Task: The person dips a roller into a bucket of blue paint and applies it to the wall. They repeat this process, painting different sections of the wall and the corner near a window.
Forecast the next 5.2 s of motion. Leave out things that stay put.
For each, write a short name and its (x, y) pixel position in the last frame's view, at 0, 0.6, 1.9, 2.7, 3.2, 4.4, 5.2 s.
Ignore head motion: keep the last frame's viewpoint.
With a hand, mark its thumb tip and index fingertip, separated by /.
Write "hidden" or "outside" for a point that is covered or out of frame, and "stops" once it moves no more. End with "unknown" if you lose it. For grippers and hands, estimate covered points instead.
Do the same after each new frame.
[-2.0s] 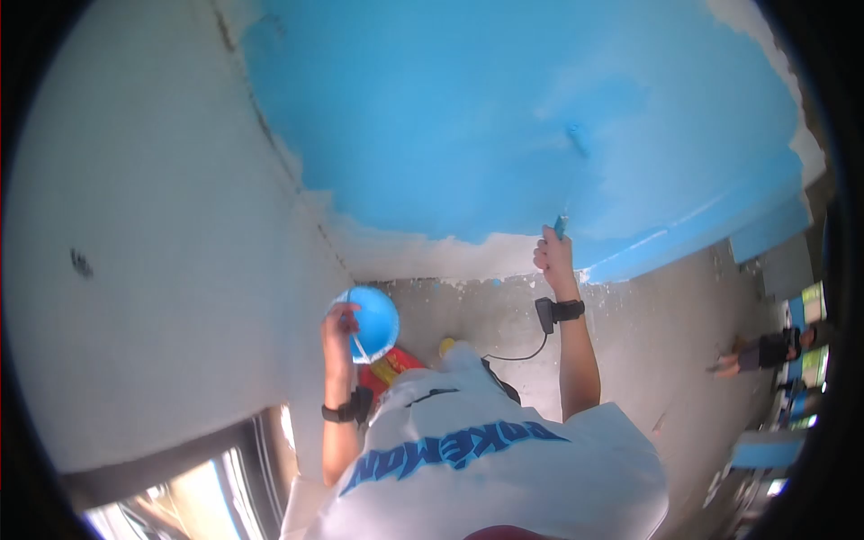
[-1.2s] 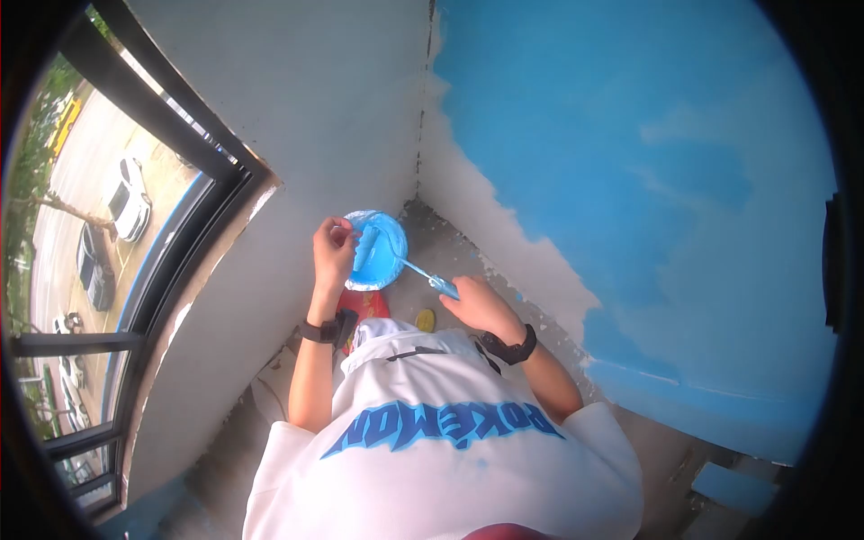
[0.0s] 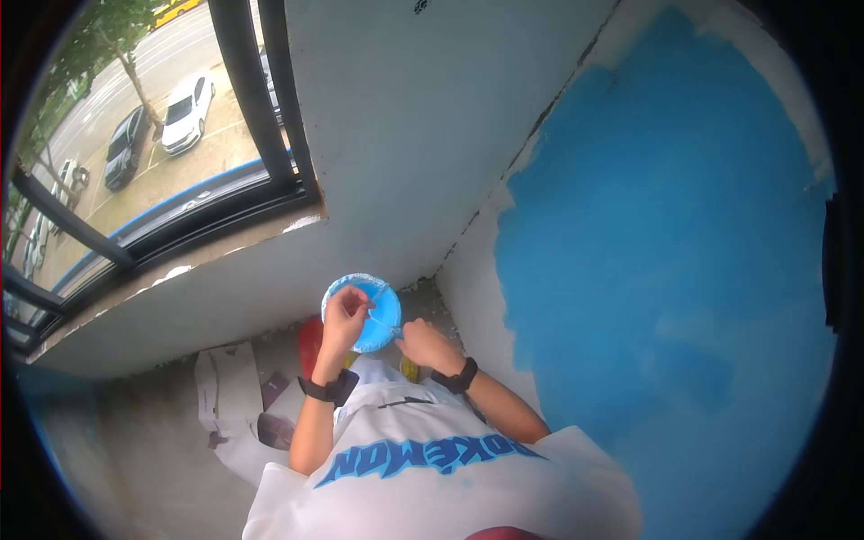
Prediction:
small bucket of blue paint: (367, 313) (360, 344) (327, 311) (321, 317) (338, 303) (369, 279) (364, 282)
small paint roller with blue handle: (386, 328) (383, 349) (353, 317) (347, 320) (362, 306) (388, 294) (396, 296)
left hand: (367, 306)/(368, 301) (348, 328)/(349, 322) (313, 295)/(303, 286) (304, 301)/(294, 290) (319, 288)/(312, 276) (357, 264)/(356, 257) (347, 262)/(340, 255)
right hand: (402, 343)/(412, 341) (398, 364)/(408, 358) (553, 443)/(378, 461) (587, 426)/outside (422, 223)/(374, 247) (430, 304)/(436, 305) (448, 326)/(455, 323)

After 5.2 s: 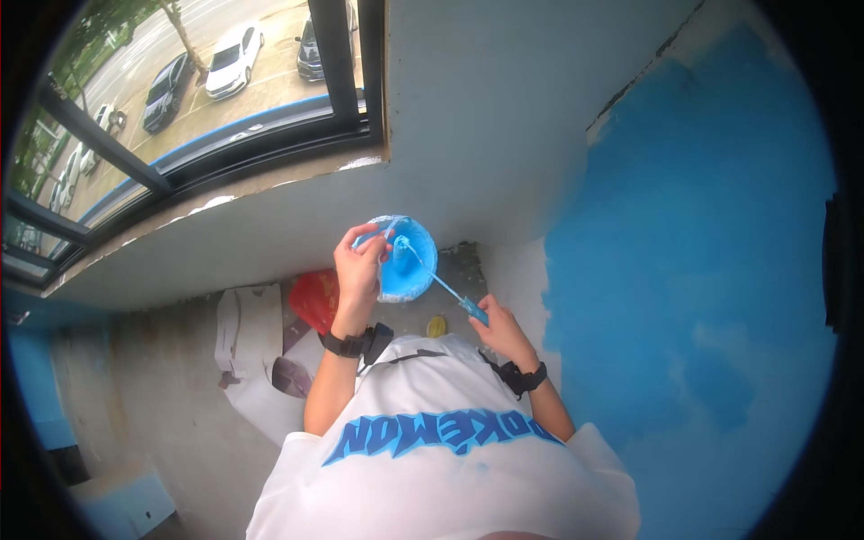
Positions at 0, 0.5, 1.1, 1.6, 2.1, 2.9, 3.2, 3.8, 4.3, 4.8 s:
small bucket of blue paint: (401, 259) (398, 268) (395, 259) (395, 269) (375, 264) (349, 284) (341, 294) (337, 307) (330, 308) (327, 313)
small paint roller with blue handle: (431, 274) (434, 281) (437, 279) (434, 285) (472, 171) (531, 2) (514, 82) outside outside (427, 20)
left hand: (387, 236)/(381, 227) (381, 247)/(375, 238) (381, 238)/(376, 231) (381, 247)/(375, 240) (357, 242)/(350, 234) (329, 269)/(320, 261) (324, 276)/(317, 268) (317, 291)/(310, 284) (308, 296)/(300, 289) (306, 303)/(299, 297)
right hand: (475, 316)/(483, 314) (467, 325)/(476, 327) (466, 325)/(476, 326) (463, 331)/(471, 331) (509, 248)/(522, 254) (527, 82)/(522, 127) (505, 154)/(501, 189) (550, 48)/(542, 111) outside/(438, 36) (422, 106)/(424, 150)

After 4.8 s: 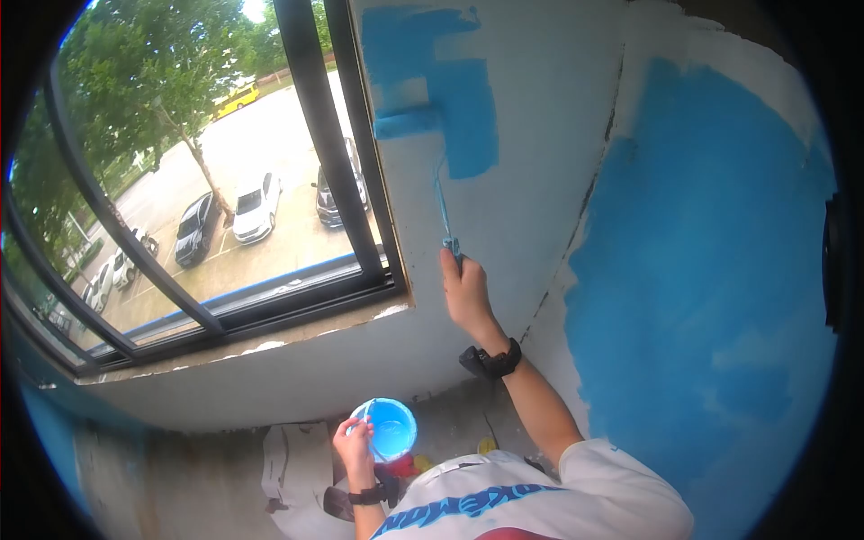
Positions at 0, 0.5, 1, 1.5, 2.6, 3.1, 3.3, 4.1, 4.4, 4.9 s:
small bucket of blue paint: (386, 429) (387, 434) (389, 429) (389, 431) (380, 423) (386, 404) stops
small paint roller with blue handle: (437, 185) (441, 181) (426, 104) (444, 216) (458, 114) (464, 189) (453, 151) (480, 178) (510, 121) (498, 111)
left hand: (367, 422)/(359, 418) (368, 425)/(360, 420) (369, 423)/(361, 417) (369, 424)/(364, 419) (363, 414)/(358, 409) (362, 402)/(355, 399) (364, 401)/(355, 398) stops
right hand: (447, 250)/(453, 281) (452, 247)/(460, 276) (433, 174)/(441, 215) (457, 281)/(461, 304) (465, 190)/(471, 225) (476, 248)/(480, 263) (469, 213)/(474, 233) (496, 247)/(493, 275) (514, 196)/(509, 226) (500, 186)/(502, 210)

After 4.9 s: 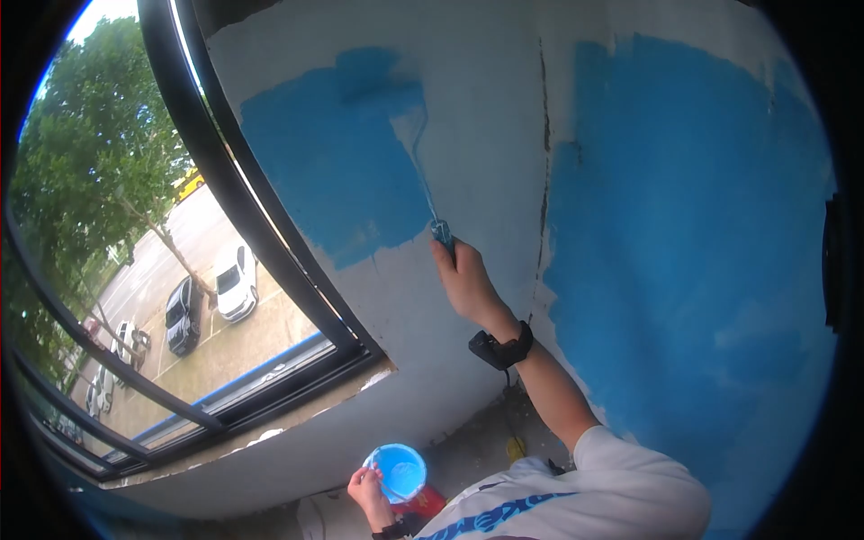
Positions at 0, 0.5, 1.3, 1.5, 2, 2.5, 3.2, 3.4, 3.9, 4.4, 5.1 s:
small paint roller with blue handle: (416, 159) (435, 185) (468, 219) (468, 167) (437, 140) (450, 269) (445, 202) (443, 239) (437, 323) (402, 260) (393, 305)
right hand: (436, 242)/(447, 266) (448, 261)/(456, 288) (481, 286)/(487, 309) (481, 242)/(491, 271) (454, 220)/(465, 249) (462, 326)/(468, 338) (450, 280)/(458, 302) (447, 306)/(455, 323) (445, 369)/(451, 375) (420, 325)/(429, 334) (413, 360)/(424, 364)

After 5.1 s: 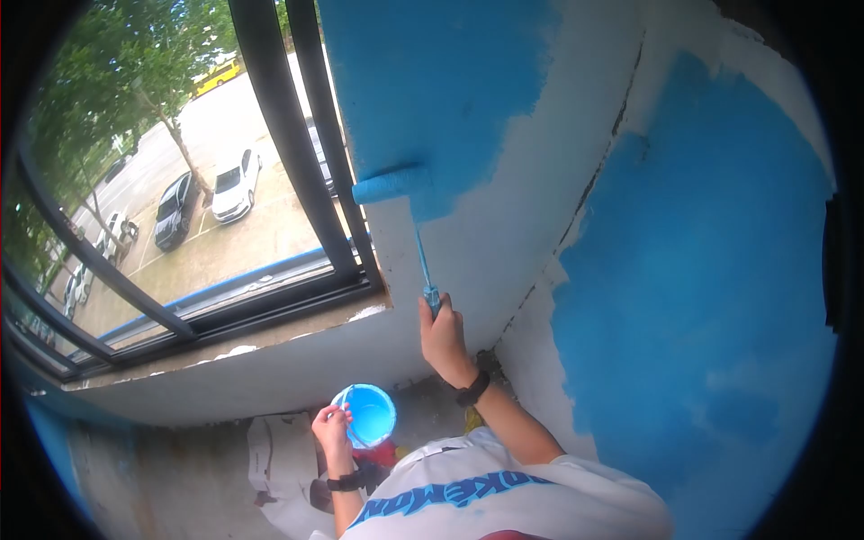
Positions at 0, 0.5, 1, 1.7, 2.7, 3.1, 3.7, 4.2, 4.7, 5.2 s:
small bucket of blue paint: (365, 416) (360, 417) (360, 419) (351, 420) (362, 416) (386, 397) (386, 380) (382, 387) stops
small paint roller with blue handle: (417, 235) (418, 250) (412, 185) (417, 268) (425, 299) (472, 278) (509, 181) (513, 130) (487, 242) (534, 178)
left hand: (345, 411)/(339, 405) (340, 412)/(335, 407) (338, 412)/(334, 406) (333, 414)/(328, 411) (342, 412)/(337, 409) (357, 396)/(351, 394) (366, 378)/(358, 374) stops
right hand: (424, 301)/(434, 309) (417, 320)/(416, 338) (405, 271)/(420, 302) (416, 318)/(420, 335) (437, 342)/(446, 354) (481, 330)/(488, 337) (506, 242)/(510, 260) (501, 202)/(506, 226) (486, 298)/(491, 315) (516, 241)/(520, 269)

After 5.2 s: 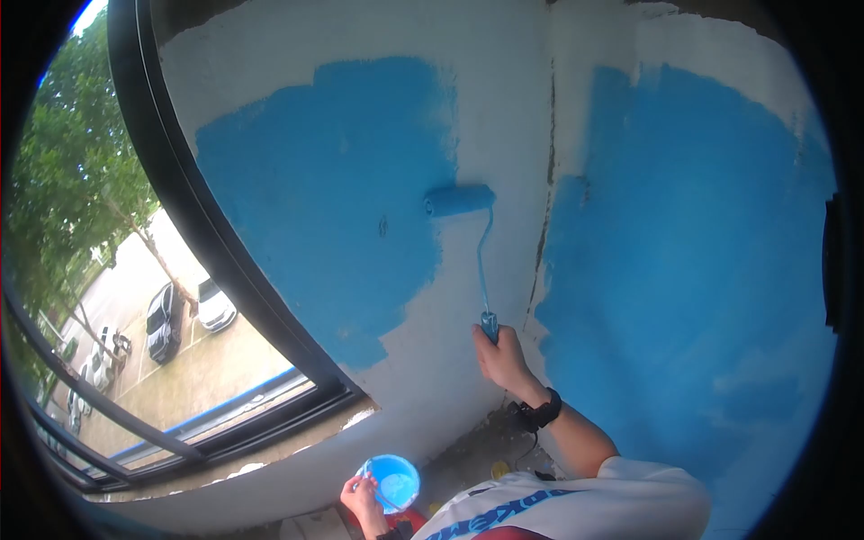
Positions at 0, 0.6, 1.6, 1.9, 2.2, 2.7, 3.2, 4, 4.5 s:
small paint roller with blue handle: (481, 256) (481, 195) (461, 165) (460, 271) (463, 336) (464, 241) (455, 332) (436, 334) (439, 363)
right hand: (478, 327)/(489, 355) (476, 273)/(489, 309) (458, 253)/(475, 283) (461, 333)/(474, 354) (469, 383)/(479, 400) (466, 312)/(479, 339) (459, 382)/(468, 399) (443, 384)/(449, 391) (451, 404)/(458, 411)

